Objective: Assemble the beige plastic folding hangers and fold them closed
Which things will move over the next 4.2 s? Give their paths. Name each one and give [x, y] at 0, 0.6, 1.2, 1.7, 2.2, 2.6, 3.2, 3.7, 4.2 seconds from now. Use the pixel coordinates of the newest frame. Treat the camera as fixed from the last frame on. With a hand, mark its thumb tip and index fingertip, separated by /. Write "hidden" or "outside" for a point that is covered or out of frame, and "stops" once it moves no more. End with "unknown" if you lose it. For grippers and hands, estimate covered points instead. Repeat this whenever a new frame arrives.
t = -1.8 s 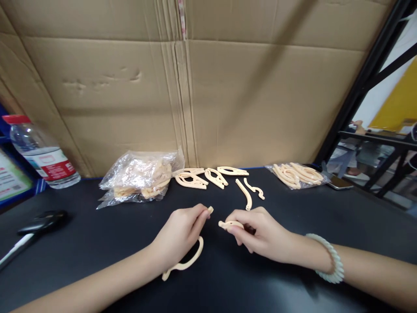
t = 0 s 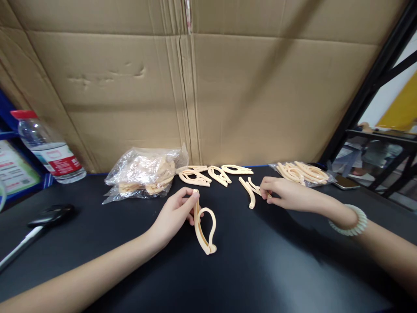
beige curved hanger arm: [199, 229] [206, 223] [209, 219] [193, 203] [178, 219] [179, 216] [173, 226] [204, 198] [208, 198]
beige hanger hook: [213, 221] [214, 205] [237, 198] [241, 200] [240, 207] [238, 206] [238, 205] [234, 192] [228, 194]
small beige hanger extension piece: [258, 190] [266, 194] [266, 194] [266, 194] [266, 194] [266, 194] [266, 194] [266, 194] hidden
left hand: [204, 191]/[198, 200] [203, 194]/[196, 199] [200, 195]/[196, 188] [223, 233]/[225, 231] [223, 238]/[218, 245] [227, 239]/[219, 245] [221, 237]/[225, 237] [217, 229]/[218, 228] [212, 225]/[219, 225]
right hand: [271, 197]/[266, 200] [235, 252]/[218, 232] [234, 234]/[230, 229] [232, 238]/[234, 233] [228, 247]/[238, 241] [229, 246]/[236, 242] [241, 208]/[234, 205] [238, 212]/[231, 209] [245, 201]/[236, 196]

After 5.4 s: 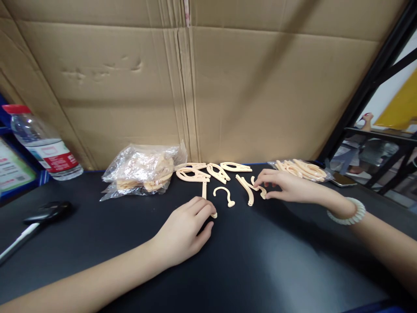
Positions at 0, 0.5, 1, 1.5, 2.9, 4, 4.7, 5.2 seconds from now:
beige folding hanger: [235, 167] [235, 167] [235, 167] [234, 166] [220, 214] [222, 228] [218, 239] [212, 248]
small beige hanger extension piece: hidden hidden hidden hidden hidden [261, 195] [254, 243] [252, 250]
left hand: [209, 222]/[217, 219] [210, 222]/[217, 219] [214, 229]/[222, 229] [213, 229]/[222, 234] [209, 212]/[212, 210] [220, 247]/[220, 226] [208, 223]/[226, 215] [217, 224]/[210, 233]
right hand: [263, 195]/[255, 190] [250, 209]/[245, 210] [257, 178]/[254, 178] [242, 170]/[242, 167] [231, 202]/[225, 201] [236, 203]/[238, 200] [240, 211]/[231, 220] [236, 220]/[227, 228]

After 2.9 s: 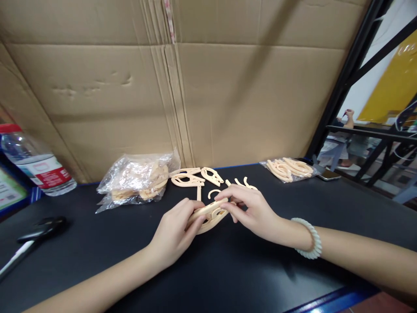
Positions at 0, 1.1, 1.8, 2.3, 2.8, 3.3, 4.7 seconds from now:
beige folding hanger: [210, 215] [212, 227] [211, 238] [206, 247] [203, 256] [183, 236] [194, 223]
small beige hanger extension piece: hidden [248, 194] [245, 239] [243, 246] [240, 268] [252, 155] [258, 188]
left hand: [202, 214]/[205, 212] [213, 246]/[212, 227] [202, 225]/[218, 216] [210, 225]/[205, 235] [208, 229]/[203, 244] [203, 209]/[204, 225] [199, 205]/[202, 197]
right hand: [221, 203]/[216, 202] [226, 203]/[228, 201] [231, 211]/[223, 220] [228, 220]/[220, 228] [221, 234]/[229, 245] [244, 172]/[248, 179] [223, 222]/[209, 219]

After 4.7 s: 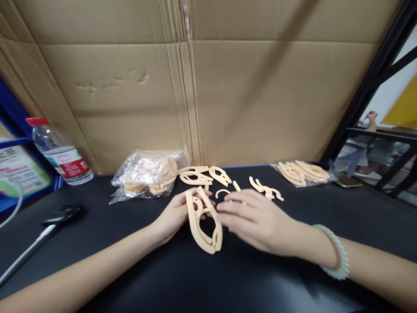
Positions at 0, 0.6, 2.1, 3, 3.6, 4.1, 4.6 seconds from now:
beige folding hanger: [202, 222] [207, 223] [198, 213] [198, 211] [198, 212] [206, 221] [208, 226]
beige curved hanger arm: [214, 214] [218, 204] [259, 195] [246, 195] [241, 183] [248, 191] [248, 191]
beige hanger hook: hidden hidden [211, 206] [213, 206] [213, 205] [224, 206] [232, 229]
left hand: [208, 204]/[211, 196] [194, 235]/[219, 214] [205, 195]/[202, 212] [204, 194]/[200, 207] [204, 194]/[201, 208] [214, 209]/[217, 196] [218, 219]/[219, 195]
right hand: [233, 223]/[218, 219] [223, 242]/[220, 243] [233, 225]/[237, 235] [255, 206]/[247, 210] [242, 205]/[244, 206] [228, 254]/[223, 241] [230, 229]/[213, 206]

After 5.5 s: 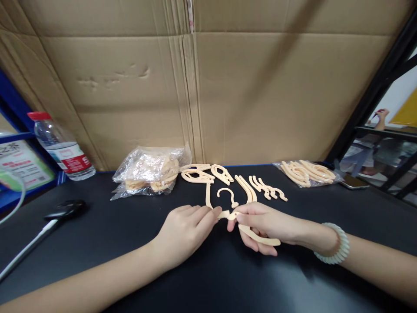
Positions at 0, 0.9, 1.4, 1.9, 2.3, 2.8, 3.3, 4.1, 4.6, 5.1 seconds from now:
beige folding hanger: [222, 215] [218, 225] [210, 212] [211, 212] [211, 212] [211, 212] [211, 211] [191, 226] [204, 216] [190, 206]
small beige hanger extension piece: [253, 234] [228, 230] [259, 178] [247, 187] [244, 183] [261, 167] [261, 187] [262, 183] stops
beige hanger hook: hidden hidden [190, 245] [191, 245] [191, 245] [190, 245] [190, 245] [212, 205] [242, 193] [246, 205]
left hand: [214, 220]/[219, 213] [209, 224]/[210, 232] [210, 212]/[211, 216] [209, 212]/[211, 216] [210, 213]/[210, 216] [210, 213]/[210, 216] [210, 211]/[209, 216] [192, 188]/[189, 196] [200, 195]/[192, 193] [224, 235]/[227, 233]
right hand: [231, 215]/[231, 231] [232, 234]/[244, 249] [270, 171]/[257, 177] [252, 190]/[245, 187] [249, 186]/[246, 185] [268, 163]/[264, 164] [255, 187]/[249, 190] [233, 249]/[212, 244] [228, 229]/[226, 222] [227, 245]/[237, 236]

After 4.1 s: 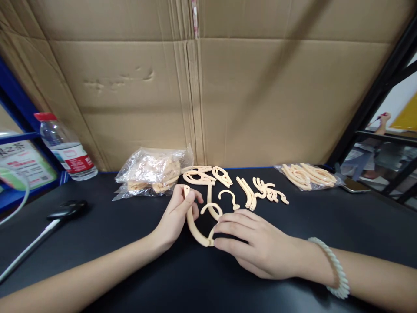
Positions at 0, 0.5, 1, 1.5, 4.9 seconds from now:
beige folding hanger: [194, 228] [207, 218] [192, 208] [198, 204] [210, 191]
beige hanger hook: [214, 207] [244, 195] [248, 208] [246, 213] [227, 197]
left hand: [195, 190]/[192, 197] [202, 196]/[195, 195] [226, 237]/[229, 235] [216, 233]/[221, 247] [211, 223]/[224, 212]
right hand: [235, 251]/[215, 246] [231, 231]/[228, 224] [229, 247]/[240, 238] [227, 253]/[238, 246] unknown

